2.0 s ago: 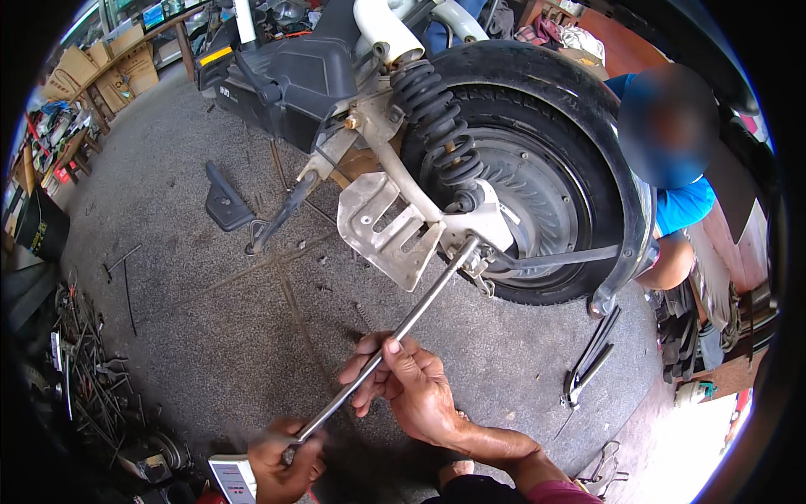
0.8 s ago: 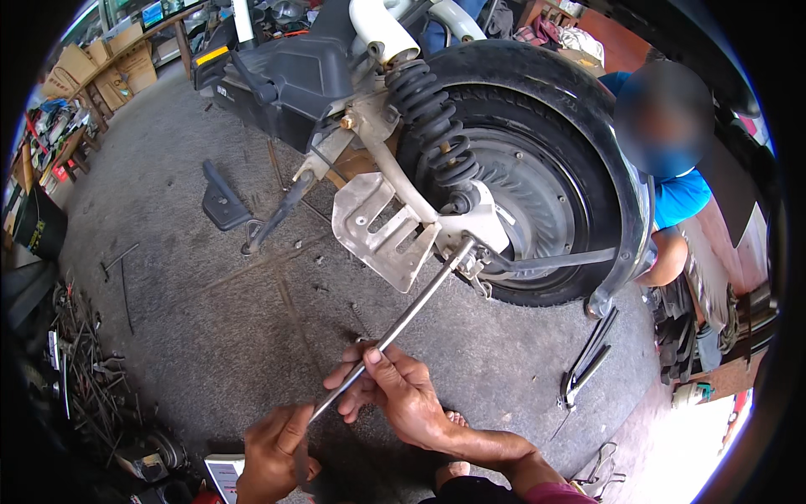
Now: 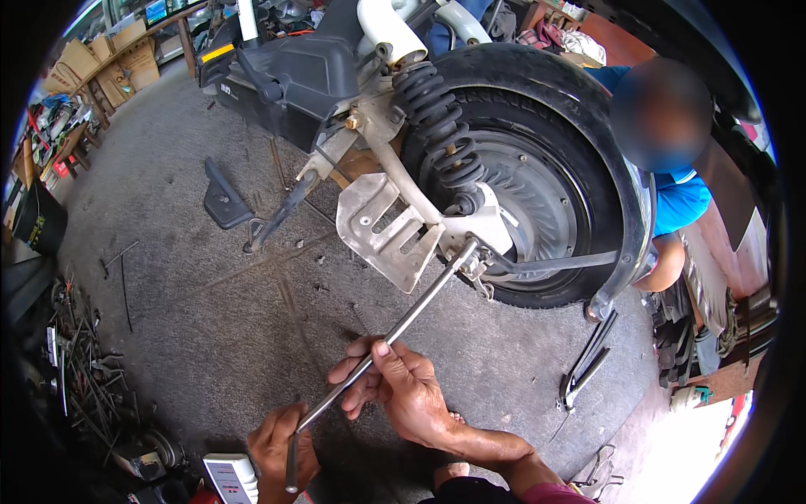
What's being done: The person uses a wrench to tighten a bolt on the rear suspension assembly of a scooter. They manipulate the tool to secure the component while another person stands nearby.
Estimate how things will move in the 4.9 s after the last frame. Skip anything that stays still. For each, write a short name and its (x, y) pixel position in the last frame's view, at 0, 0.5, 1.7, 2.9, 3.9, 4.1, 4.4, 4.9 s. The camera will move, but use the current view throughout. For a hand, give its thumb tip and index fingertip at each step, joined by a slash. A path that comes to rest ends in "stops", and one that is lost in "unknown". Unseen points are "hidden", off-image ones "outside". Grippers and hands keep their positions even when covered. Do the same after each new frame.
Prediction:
steel T-handle socket wrench: (383, 349) (379, 350) (391, 358) (384, 351) (395, 353) (404, 352) (404, 352) (399, 356)
left hand: (302, 420)/(298, 407) (297, 430)/(316, 429) (341, 481)/(342, 431) (320, 412)/(336, 391) (310, 419)/(338, 413) (332, 435)/(345, 409) (309, 432)/(300, 404) (325, 451)/(315, 441)
right hand: (382, 346)/(348, 351) (383, 345)/(349, 353) (403, 344)/(361, 357) (391, 339)/(358, 357) (392, 353)/(358, 373) (400, 351)/(366, 372) (401, 346)/(368, 368) (367, 388)/(341, 392)

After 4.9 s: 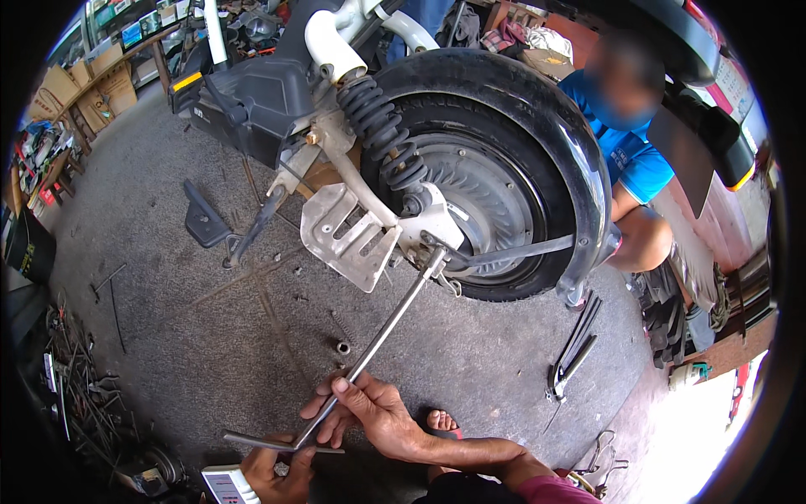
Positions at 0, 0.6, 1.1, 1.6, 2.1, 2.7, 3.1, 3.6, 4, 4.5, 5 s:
left hand: (309, 449)/(298, 440) (267, 447)/(231, 434) (260, 432)/(216, 416) (286, 441)/(280, 435) (290, 431)/(335, 444) (319, 457)/(322, 437) (297, 442)/(308, 411) (300, 452)/(303, 454) (312, 463)/(301, 437) (317, 426)/(303, 417) (269, 409)/(316, 418)
right hand: (340, 383)/(318, 390) (352, 372)/(323, 385) (356, 364)/(327, 379) (353, 358)/(323, 371) (361, 361)/(333, 376) (367, 349)/(336, 372) (349, 355)/(330, 371) (353, 354)/(327, 369) (354, 355)/(327, 368) (356, 350)/(327, 364) (364, 350)/(333, 365)

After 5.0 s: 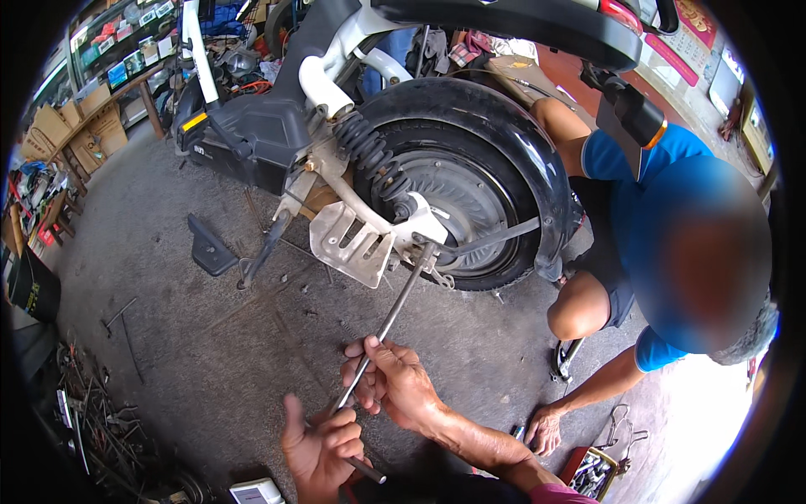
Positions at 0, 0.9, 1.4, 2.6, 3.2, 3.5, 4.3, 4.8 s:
left hand: (295, 402)/(339, 404) (301, 415)/(344, 430) (352, 422)/(338, 390) (309, 453)/(317, 442) (373, 425)/(361, 394) (312, 455)/(329, 455) (284, 446)/(327, 456) (310, 435)/(338, 421)
right hand: (373, 337)/(348, 355) (380, 336)/(353, 356) (381, 331)/(353, 350) (393, 328)/(359, 346) (400, 326)/(366, 344) (397, 325)/(363, 343) (396, 324)/(362, 342) (389, 321)/(356, 338)

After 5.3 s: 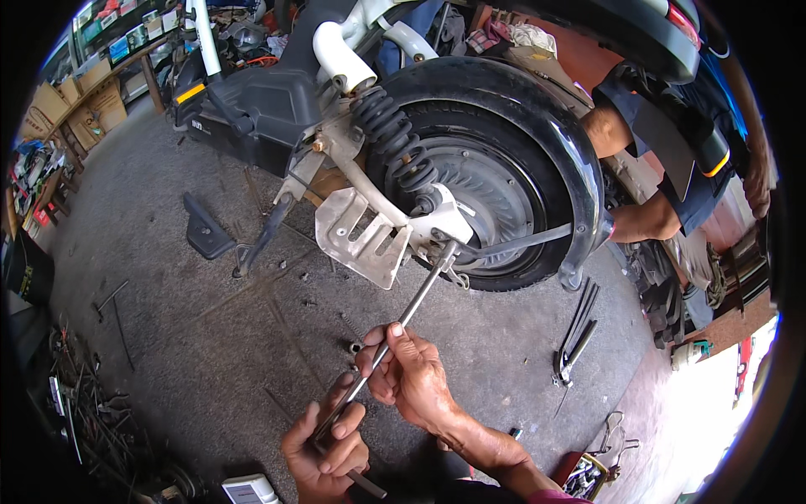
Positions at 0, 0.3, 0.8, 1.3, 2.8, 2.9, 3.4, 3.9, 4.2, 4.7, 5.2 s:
steel T-handle socket wrench: (387, 345) (393, 349) (390, 351) (390, 356) (400, 359) (395, 362) (272, 398) (239, 449) outside hidden (104, 78)
left hand: (311, 419)/(352, 388) (360, 423)/(364, 379) (348, 412)/(375, 397) (355, 414)/(377, 396) (336, 421)/(349, 398) (328, 420)/(344, 401) (272, 429)/(281, 424) (235, 443)/(239, 437) outside unknown
right hand: (397, 324)/(365, 342) (413, 325)/(379, 344) (409, 322)/(380, 344) (413, 324)/(386, 347) (341, 463)/(337, 446) (343, 462)/(339, 444) (444, 457)/(445, 412) (467, 442)/(465, 422) outside unknown

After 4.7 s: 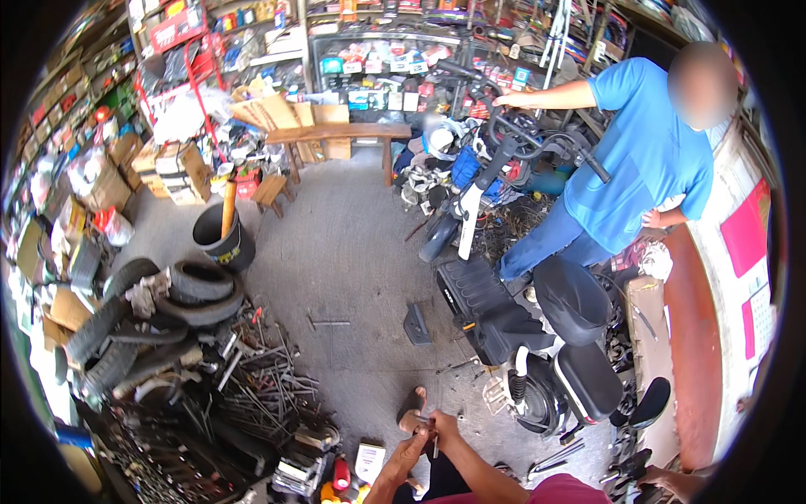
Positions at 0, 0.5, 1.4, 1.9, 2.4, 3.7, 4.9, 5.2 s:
steel T-handle socket wrench: (429, 428) (448, 324) (361, 386) (305, 375) (269, 310) (324, 292) (286, 295) (286, 292)
left hand: (422, 432)/(435, 435) (322, 365)/(313, 361) (375, 202)/(372, 203) (395, 264)/(394, 268) (421, 232)/(420, 233) (378, 213)/(380, 218) (488, 65)/(491, 52) (492, 70)/(499, 61)
right hand: (430, 414)/(424, 418) (445, 331)/(444, 344) (353, 383)/(342, 386) (303, 368)/(290, 367) (270, 295)/(266, 293) (287, 302)/(281, 301) (258, 279)/(253, 279) (263, 281)/(258, 277)

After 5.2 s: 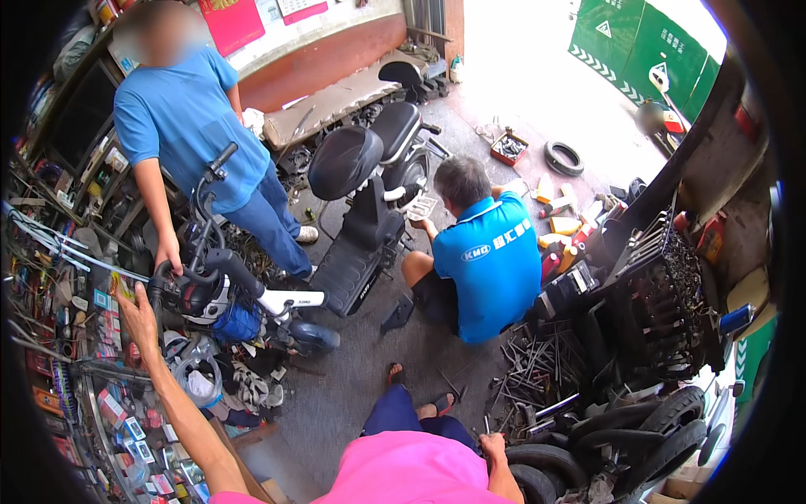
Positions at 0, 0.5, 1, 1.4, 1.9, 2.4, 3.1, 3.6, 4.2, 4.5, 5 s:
steel T-handle socket wrench: (471, 415) (472, 415) (470, 418) (473, 415) (472, 414) (467, 406) (449, 391) (453, 395) (477, 410) (465, 381) (475, 401)
left hand: (135, 285)/(117, 282) (135, 290)/(122, 289) (140, 287)/(127, 291) (143, 291)/(131, 295) (150, 288)/(136, 292) (163, 297)/(139, 294) (166, 294)/(142, 292) (172, 290)/(146, 288) (159, 283)/(142, 285) (155, 288)/(136, 286) (152, 290)/(137, 286)
right hand: (482, 438)/(482, 446) (487, 443)/(489, 452) (489, 434)/(490, 442) (486, 432)/(487, 440) (481, 430)/(480, 436) (491, 408)/(493, 417) (491, 419)/(497, 427) (492, 432)/(496, 440) (496, 424)/(494, 433) (482, 397)/(480, 406) (488, 413)/(488, 417)

